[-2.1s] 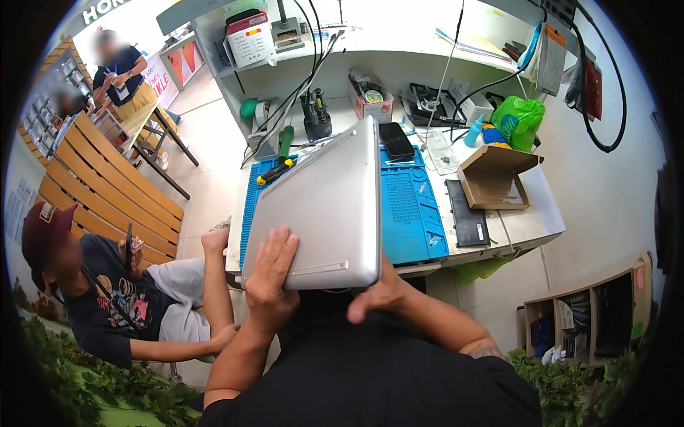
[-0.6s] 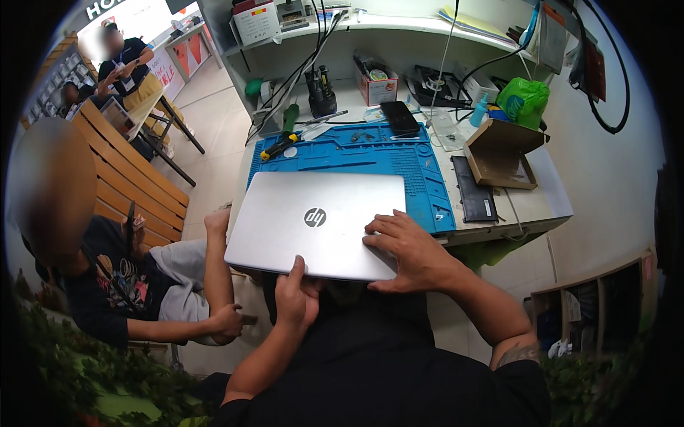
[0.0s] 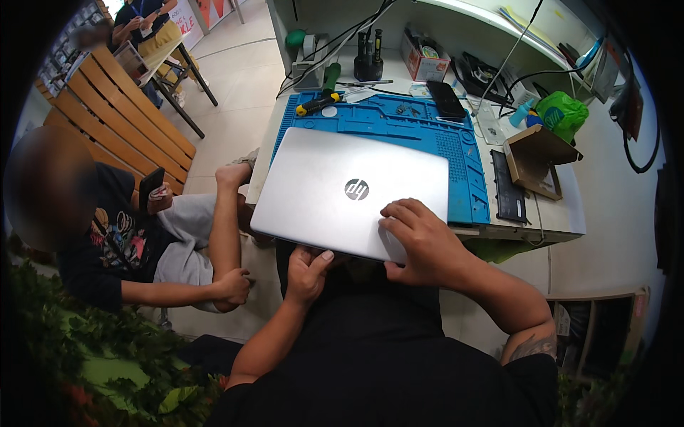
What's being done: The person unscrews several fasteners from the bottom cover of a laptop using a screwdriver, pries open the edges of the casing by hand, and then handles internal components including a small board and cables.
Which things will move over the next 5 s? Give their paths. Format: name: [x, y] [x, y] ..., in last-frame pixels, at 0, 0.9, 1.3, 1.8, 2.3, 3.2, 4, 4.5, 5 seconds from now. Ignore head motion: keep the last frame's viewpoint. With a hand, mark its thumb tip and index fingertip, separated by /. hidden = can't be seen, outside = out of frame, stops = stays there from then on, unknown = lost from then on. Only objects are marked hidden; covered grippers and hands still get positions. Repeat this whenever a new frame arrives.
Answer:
silver HP laptop: [353, 194] [355, 176] [360, 152] [362, 167] [366, 165] [363, 161] [364, 161] [354, 151] [345, 152]
left hand: [325, 252]/[325, 233] [328, 238]/[337, 233] [328, 242]/[338, 237] [286, 237]/[296, 246] [376, 246]/[374, 262] [286, 229]/[287, 238] [275, 154]/[288, 148] [256, 150]/[265, 143] [263, 140]/[259, 136]
right hand: [391, 262]/[385, 224] [460, 120]/[438, 101] [436, 44]/[430, 40] [466, 242]/[471, 259] [399, 247]/[393, 269] [297, 236]/[300, 253] [307, 245]/[313, 262] [406, 251]/[392, 253] [422, 232]/[416, 257]

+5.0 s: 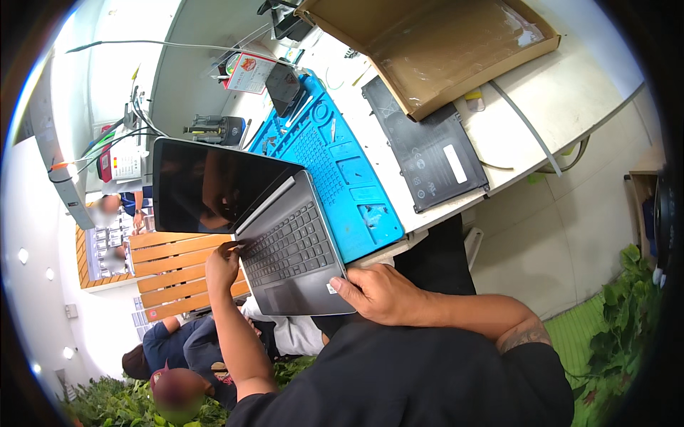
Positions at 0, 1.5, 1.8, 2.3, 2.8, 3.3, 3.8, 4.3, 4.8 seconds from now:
silver HP laptop: [265, 230] [267, 259] [266, 262] [265, 263] [264, 262] [266, 258] [268, 254] [269, 252] [284, 228]
left hand: [234, 249]/[234, 245] [296, 217]/[311, 216] [298, 221]/[307, 219] [296, 216]/[318, 217] [292, 205]/[313, 212] [292, 201]/[333, 191] [291, 204]/[362, 169] [303, 206]/[363, 169] [224, 239]/[227, 232]
right hand: [334, 283]/[361, 294] [307, 241]/[324, 253] [305, 239]/[324, 247] [317, 273]/[332, 282] [319, 274]/[337, 283] [308, 233]/[321, 231] [309, 206]/[322, 203] [307, 205]/[319, 196] [332, 187]/[336, 198]

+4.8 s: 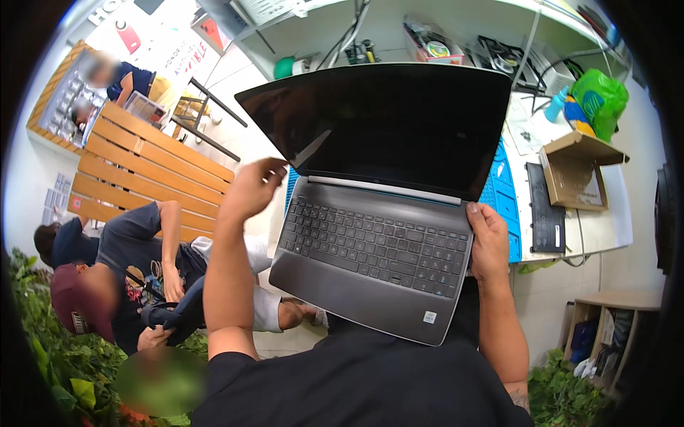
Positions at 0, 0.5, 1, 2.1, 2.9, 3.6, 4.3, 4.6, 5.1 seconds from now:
silver HP laptop: [378, 205] [373, 211] [379, 214] [382, 207] [383, 203] [385, 197] [391, 208] [391, 213] [376, 205]
left hand: [286, 171]/[286, 166] [299, 183]/[305, 180] [320, 195]/[325, 175] [298, 184]/[304, 188] [296, 198]/[298, 200] [294, 197]/[289, 201] [449, 314]/[465, 305] [452, 316]/[457, 306] [283, 281]/[295, 288]
right hand: [471, 202]/[458, 211] [459, 210]/[455, 203] [447, 207]/[453, 179] [489, 196]/[476, 209] [489, 207]/[486, 219] [472, 198]/[479, 210] [472, 293]/[466, 307] [474, 293]/[467, 309] [496, 275]/[478, 289]

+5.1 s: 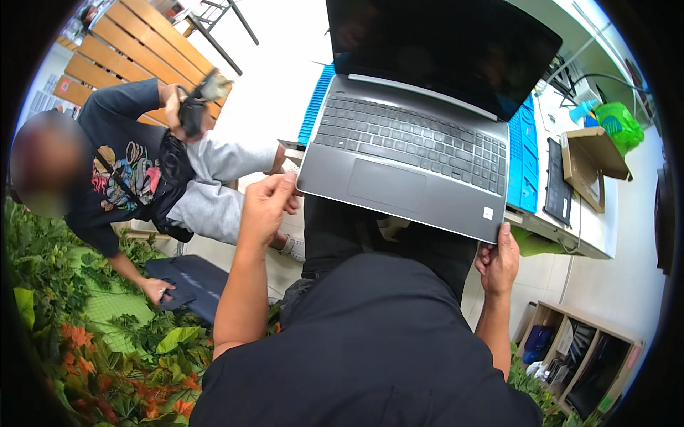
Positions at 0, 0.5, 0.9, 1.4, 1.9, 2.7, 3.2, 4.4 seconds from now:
silver HP laptop: [419, 112] [419, 110] [421, 108] [428, 112] [443, 108] [446, 125] [442, 107] [424, 109]
left hand: [290, 170]/[297, 184] [302, 171]/[306, 183] [306, 152]/[310, 162] [329, 142]/[316, 149] [483, 191]/[481, 203] [498, 197]/[494, 207] [491, 198]/[505, 200] [312, 163]/[291, 142]
right hand: [509, 224]/[487, 234] [508, 218]/[491, 236] [507, 211]/[486, 222] [492, 215]/[469, 216] [481, 208]/[456, 223] [483, 213]/[462, 235] [490, 200]/[469, 220] [508, 214]/[511, 201]

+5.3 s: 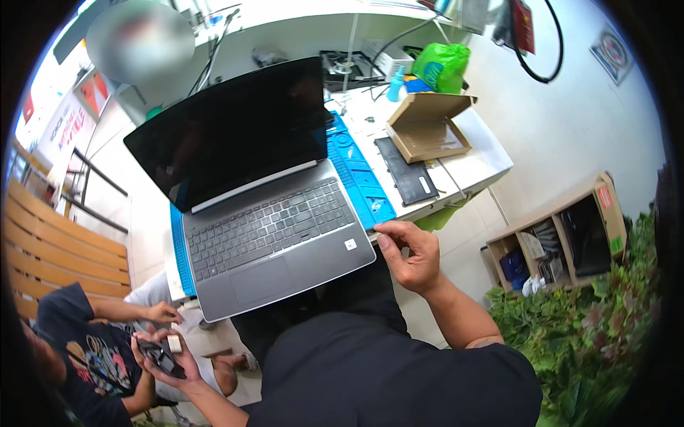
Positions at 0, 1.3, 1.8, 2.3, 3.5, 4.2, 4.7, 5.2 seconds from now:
black laptop charger with cables: [162, 358] [192, 341] [169, 302] hidden [220, 230] [432, 138] [456, 123] [430, 129]
open brown cardboard box: [427, 126] [471, 128] [481, 134] stops
green plastic bag: [441, 68] [441, 68] [441, 69] [446, 75] [486, 93] [491, 90] stops
left hand: [145, 358]/[139, 328] [184, 367]/[177, 323] [174, 347]/[163, 302] [165, 326]/[156, 287] [215, 287]/[200, 247] [396, 178]/[385, 141] [427, 100]/[403, 104] [392, 119]/[393, 110]
right hand: [381, 240]/[378, 229] [503, 110]/[494, 102] [464, 67]/[478, 62] [463, 60]/[473, 63] [499, 84]/[522, 91] [392, 168]/[395, 138] [432, 97]/[426, 108] [420, 101]/[417, 106]

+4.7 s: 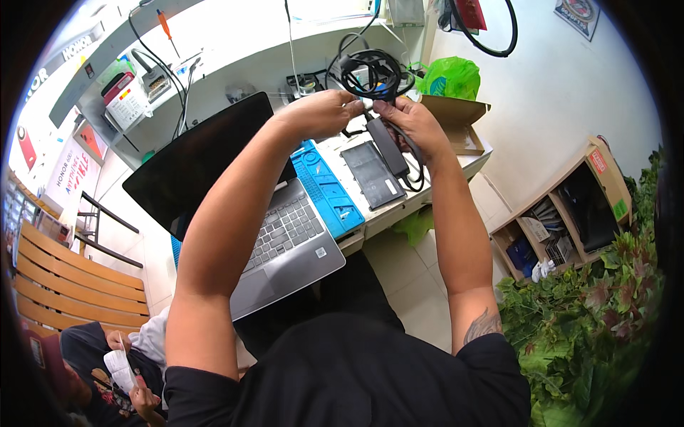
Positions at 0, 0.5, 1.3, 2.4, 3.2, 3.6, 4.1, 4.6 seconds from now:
black laptop charger with cables: [385, 123] [367, 139] [364, 156] [363, 153] [363, 157] [361, 174] [361, 183] [361, 182]
left hand: [370, 106]/[355, 114] [352, 130]/[354, 121] [347, 122]/[349, 111] [356, 49]/[359, 32] [379, 97]/[392, 89] [386, 102]/[388, 91] [387, 104]/[396, 89] [386, 102]/[398, 84]
right hand: [375, 103]/[374, 113] [374, 108]/[373, 113] [381, 127]/[385, 99] [406, 114]/[403, 108] [421, 75]/[418, 71] [418, 77]/[414, 77] [409, 80]/[407, 80] [405, 78]/[403, 79]

